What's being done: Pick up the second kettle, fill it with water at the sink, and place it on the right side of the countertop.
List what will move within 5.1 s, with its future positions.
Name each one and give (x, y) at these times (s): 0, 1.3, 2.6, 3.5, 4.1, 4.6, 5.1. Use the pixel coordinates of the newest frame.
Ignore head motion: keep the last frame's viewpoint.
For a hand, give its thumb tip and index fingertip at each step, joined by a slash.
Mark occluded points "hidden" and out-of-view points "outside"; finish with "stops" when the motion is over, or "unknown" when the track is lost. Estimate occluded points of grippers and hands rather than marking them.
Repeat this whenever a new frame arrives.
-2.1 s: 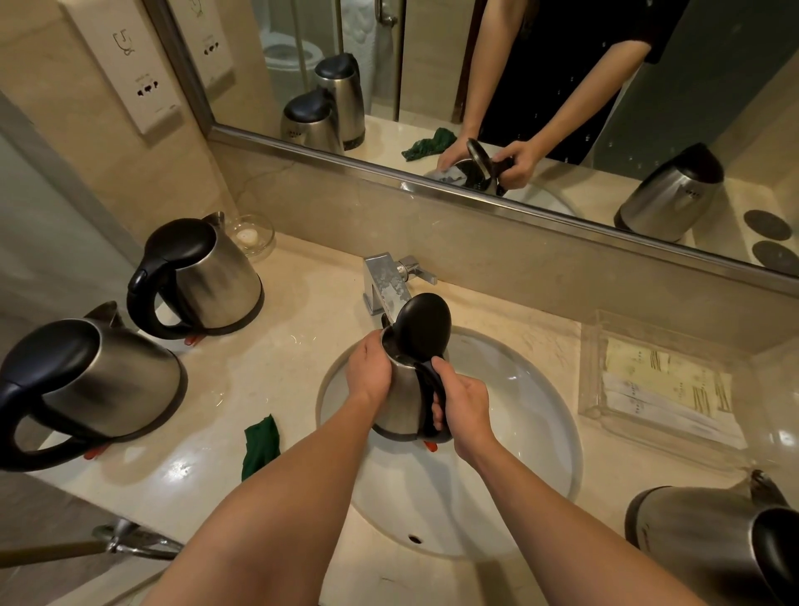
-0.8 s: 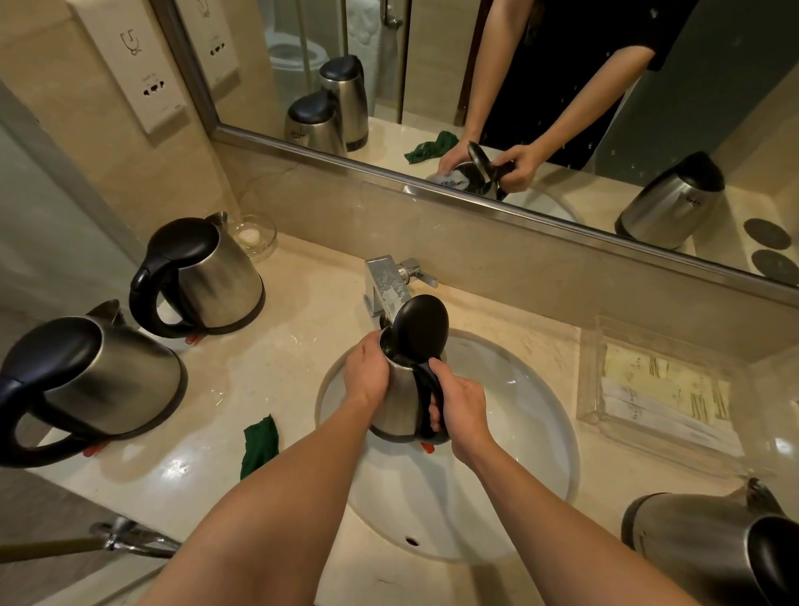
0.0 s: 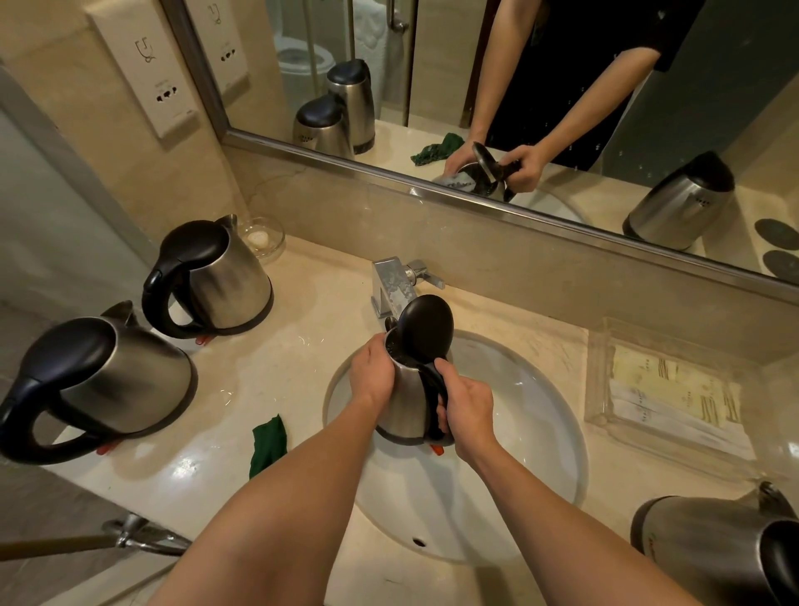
steel kettle with black lid and handle: (415, 377) (415, 378) (420, 385) (541, 432) (623, 468) outside outside
left hand: (381, 339)/(403, 345) (385, 279)/(389, 286) (441, 284)/(435, 287) (534, 364)/(474, 342) (571, 388)/(565, 390) (591, 465)/(599, 467) (612, 568)/(635, 586)
right hand: (439, 359)/(434, 397) (436, 365)/(430, 402) (440, 375)/(437, 409) (555, 413)/(545, 455) (615, 449)/(615, 497) (682, 596)/outside outside

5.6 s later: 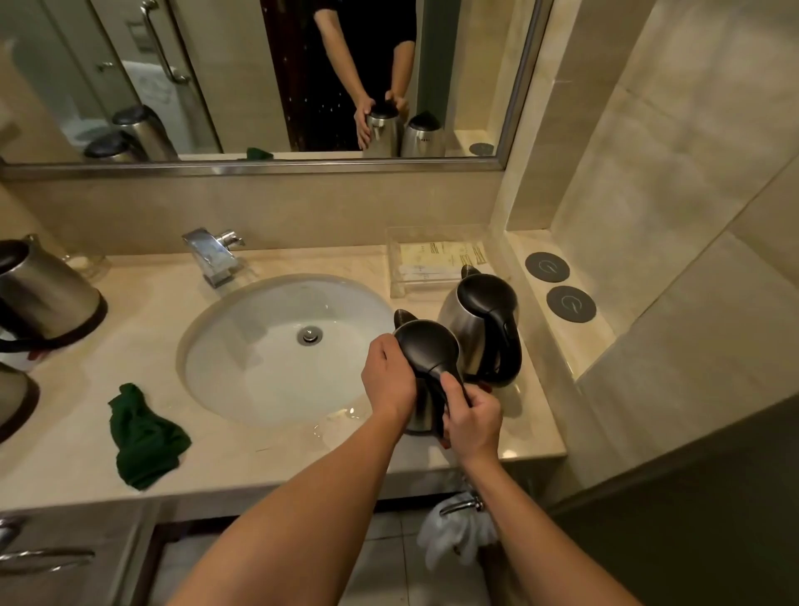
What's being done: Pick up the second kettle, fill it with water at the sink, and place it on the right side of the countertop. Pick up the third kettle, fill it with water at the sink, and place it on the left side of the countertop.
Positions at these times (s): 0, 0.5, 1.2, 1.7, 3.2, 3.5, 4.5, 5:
steel kettle with black lid and handle: (16, 400) (16, 400) (16, 400) (16, 400) (12, 397) (30, 398) (164, 333) (270, 317)
left hand: (385, 342)/(404, 349) (389, 339)/(403, 349) (124, 363)/(106, 339) outside outside outside (29, 309)/(78, 310) (191, 285)/(214, 288)
right hand: (446, 375)/(442, 412) (443, 377)/(445, 412) (199, 356)/(225, 333) outside outside outside (84, 306)/(80, 348) (237, 269)/(237, 312)

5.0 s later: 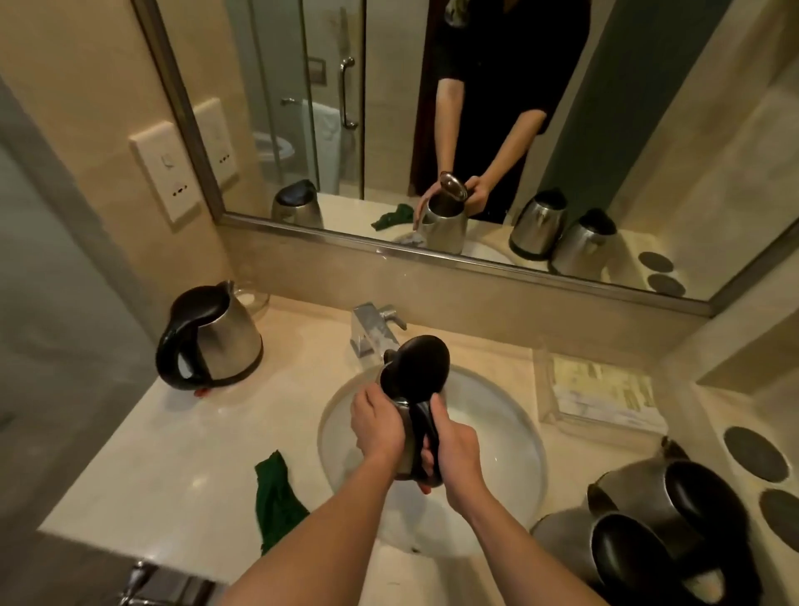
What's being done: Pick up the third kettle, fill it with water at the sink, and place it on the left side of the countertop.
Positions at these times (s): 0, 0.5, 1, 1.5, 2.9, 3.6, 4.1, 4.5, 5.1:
steel kettle with black lid and handle: (412, 410) (407, 421) (398, 408) (391, 402) stops
left hand: (369, 384)/(383, 386) (368, 398)/(374, 401) (358, 373)/(370, 379) (390, 317)/(386, 304) (417, 317)/(407, 314) (364, 324)/(347, 317) (364, 370)/(379, 387) (367, 370)/(380, 380) (366, 371)/(380, 376)
right hand: (433, 396)/(423, 443) (426, 401)/(427, 442) (417, 387)/(417, 420) stops

